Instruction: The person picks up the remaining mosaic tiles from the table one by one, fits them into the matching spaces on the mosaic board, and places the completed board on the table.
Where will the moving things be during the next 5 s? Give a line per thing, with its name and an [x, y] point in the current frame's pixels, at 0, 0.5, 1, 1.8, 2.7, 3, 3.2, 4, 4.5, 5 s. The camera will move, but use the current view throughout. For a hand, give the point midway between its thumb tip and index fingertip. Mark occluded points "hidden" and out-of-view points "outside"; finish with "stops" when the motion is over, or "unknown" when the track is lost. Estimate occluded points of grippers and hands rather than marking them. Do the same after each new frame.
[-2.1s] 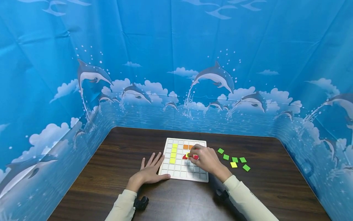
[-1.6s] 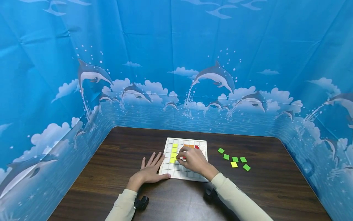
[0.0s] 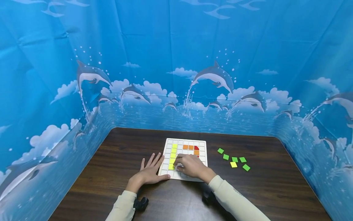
yellow square tile: [233, 165] [233, 165] [233, 165] [233, 165] [232, 166] [231, 167] [230, 167] [219, 165] [201, 166] [189, 169]
right hand: [171, 167] [184, 163] [203, 161] [227, 164] [229, 169] [226, 170] [226, 170] [214, 167] [197, 169] [185, 171]

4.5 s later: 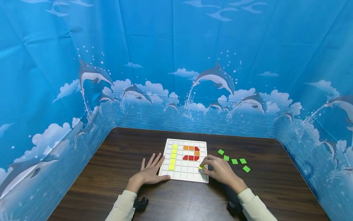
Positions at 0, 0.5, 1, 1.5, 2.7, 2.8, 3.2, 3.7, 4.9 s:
yellow square tile: [202, 167] [190, 170] [178, 172] [172, 173] stops
right hand: [198, 169] [185, 171] [172, 173] [168, 175] [170, 178] [171, 177] [181, 168] [201, 159] [217, 154]

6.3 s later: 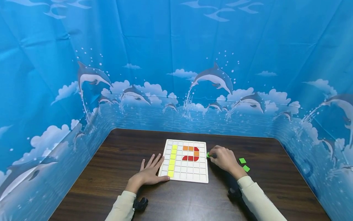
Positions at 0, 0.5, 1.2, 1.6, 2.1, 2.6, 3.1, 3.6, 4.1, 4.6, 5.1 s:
green square tile: [210, 155] [201, 157] [190, 160] [187, 161] [184, 163] stops
right hand: [205, 158] [197, 159] [186, 163] [182, 164] [180, 165] [180, 166] [180, 167] [187, 164] [205, 159] [221, 158] [223, 160]

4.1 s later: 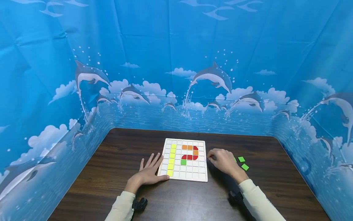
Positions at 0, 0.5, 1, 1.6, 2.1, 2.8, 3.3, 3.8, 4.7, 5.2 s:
green square tile: [225, 157] [224, 157] [224, 157] [224, 157] [221, 158] [209, 159] [200, 161] [189, 165] [183, 168] [183, 168]
right hand: [204, 158] [220, 157] [222, 159] [222, 160] [219, 161] [206, 163] [197, 164] [186, 168] [179, 171] [179, 171]

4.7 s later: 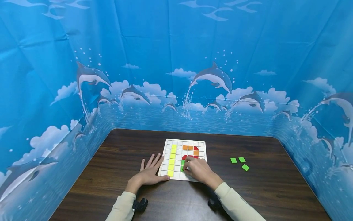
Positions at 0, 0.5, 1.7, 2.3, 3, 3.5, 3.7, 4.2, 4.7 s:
right hand: [179, 171] [180, 171] [191, 167] [207, 162] [225, 160] [230, 162] stops

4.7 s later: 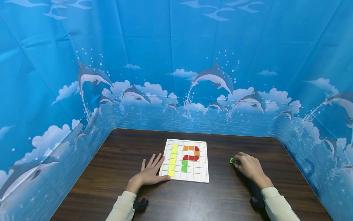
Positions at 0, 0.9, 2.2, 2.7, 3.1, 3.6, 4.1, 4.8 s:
green square tile: [232, 161] [220, 160] [196, 167] [188, 171] [184, 174] stops
right hand: [229, 164] [217, 163] [192, 170] [183, 175] [181, 177] [180, 178] [181, 177] [196, 170]

